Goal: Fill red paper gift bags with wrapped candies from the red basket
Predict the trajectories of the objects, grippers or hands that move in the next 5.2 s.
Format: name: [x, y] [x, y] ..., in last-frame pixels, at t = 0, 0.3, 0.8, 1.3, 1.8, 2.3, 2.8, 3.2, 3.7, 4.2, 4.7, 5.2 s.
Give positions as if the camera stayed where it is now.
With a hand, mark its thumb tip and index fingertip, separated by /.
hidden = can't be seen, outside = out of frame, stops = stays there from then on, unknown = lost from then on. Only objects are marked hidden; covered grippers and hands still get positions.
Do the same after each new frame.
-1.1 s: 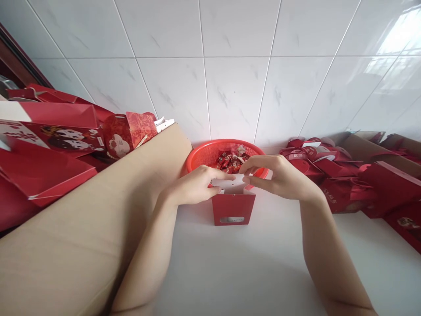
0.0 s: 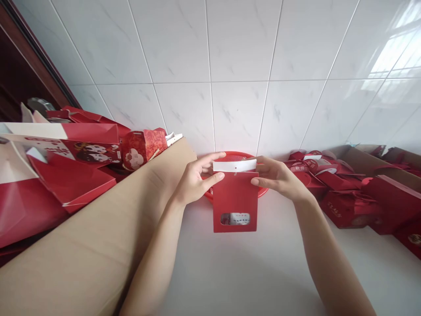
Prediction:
red gift bag with oval window: [235, 198] [239, 199] [238, 195] [235, 198] [244, 194] [240, 187] [236, 182] [236, 182] [235, 183] [245, 190] [369, 248] outside
left hand: [225, 174]/[226, 156] [224, 168]/[222, 152] [227, 170]/[223, 153] [225, 169]/[224, 162] [229, 171]/[227, 160] [225, 162]/[227, 156] [222, 159]/[218, 145] [223, 157]/[221, 151] [223, 158]/[222, 150] [222, 157]/[226, 155] [253, 173]/[267, 186] [253, 188]/[261, 203]
right hand: [252, 180]/[244, 167] [251, 169]/[254, 173] [252, 167]/[249, 162] [252, 169]/[246, 164] [252, 164]/[249, 159] [252, 161]/[246, 156] [249, 159]/[245, 166] [250, 159]/[241, 164] [248, 159]/[242, 163] [256, 163]/[244, 164] [346, 197]/[338, 190] outside

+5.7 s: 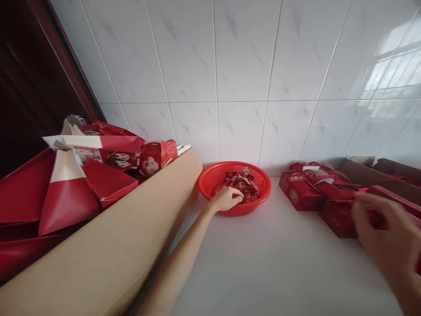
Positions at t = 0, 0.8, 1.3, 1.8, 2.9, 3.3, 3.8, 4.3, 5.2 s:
red gift bag with oval window: [407, 246] [395, 244] stops
red and white gift bag with cartoon couple: [67, 191] [64, 174] hidden hidden [265, 232] [250, 241] [248, 244] [250, 247] [243, 230]
left hand: [240, 198]/[243, 199] [96, 142]/[78, 131] unknown
right hand: [355, 202]/[352, 194] [251, 250]/[243, 252] [251, 250]/[242, 251] [256, 234]/[251, 233] [263, 234]/[257, 235] [257, 238]/[252, 231] [262, 236]/[264, 209] [260, 237]/[260, 218] [266, 225]/[271, 202]

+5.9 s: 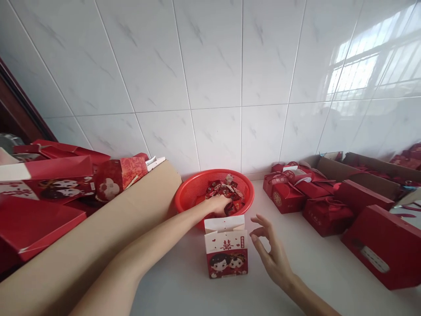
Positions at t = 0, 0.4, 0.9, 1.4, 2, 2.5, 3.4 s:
right hand: [256, 233]/[256, 217] [256, 234]/[254, 219] [255, 235]/[251, 221] [255, 238]/[251, 222] [254, 239]/[249, 224] [253, 241]/[247, 227] [253, 242]/[246, 228]

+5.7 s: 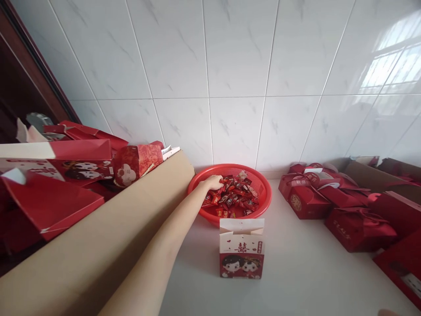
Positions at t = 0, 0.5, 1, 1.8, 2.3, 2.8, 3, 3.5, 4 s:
handful of red wrapped candies: hidden hidden hidden hidden hidden hidden hidden [222, 178] [237, 181]
left hand: [222, 186]/[222, 184] [218, 188]/[220, 185] [219, 183]/[226, 180] [229, 183]/[231, 174] [219, 190]/[229, 190] [226, 197]/[229, 194] [224, 203]/[227, 199] [225, 181]/[231, 178] [236, 187]/[238, 183]

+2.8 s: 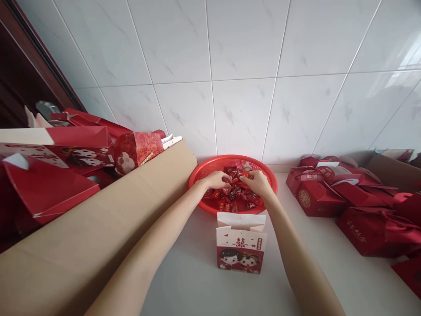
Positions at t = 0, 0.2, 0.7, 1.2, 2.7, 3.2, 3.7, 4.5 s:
handful of red wrapped candies: hidden hidden [225, 169] [239, 173] [253, 171] stops
left hand: [227, 189]/[231, 186] [226, 195]/[229, 191] [227, 173]/[234, 169] [237, 179]/[240, 175] [221, 183]/[216, 184] [224, 193]/[220, 185] [224, 189]/[227, 185] [222, 177]/[226, 178]
right hand: [240, 177]/[249, 183] [241, 178]/[247, 182] [240, 182]/[248, 184] [237, 169]/[238, 176] [247, 173]/[252, 173] [249, 171]/[254, 171] [251, 170]/[257, 169] [253, 164]/[257, 169]

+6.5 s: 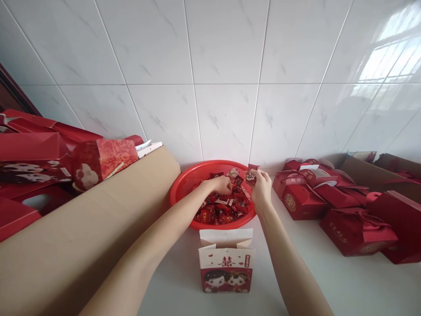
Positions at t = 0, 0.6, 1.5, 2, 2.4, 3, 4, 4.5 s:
handful of red wrapped candies: [252, 176] [252, 176] [239, 179] [246, 178] [246, 181] [245, 179] [238, 177] [243, 179]
left hand: [227, 196]/[229, 197] [236, 206]/[236, 204] [225, 182]/[237, 166] [210, 166]/[216, 160] [210, 179]/[215, 177] [218, 178]/[218, 180] [226, 168]/[232, 161] [208, 194]/[214, 194]
right hand: [252, 171]/[257, 172] [251, 170]/[257, 173] [237, 174]/[241, 174] [242, 172]/[247, 173] [242, 171]/[245, 172] [241, 169]/[243, 171] [234, 179]/[239, 175] [238, 174]/[243, 173]

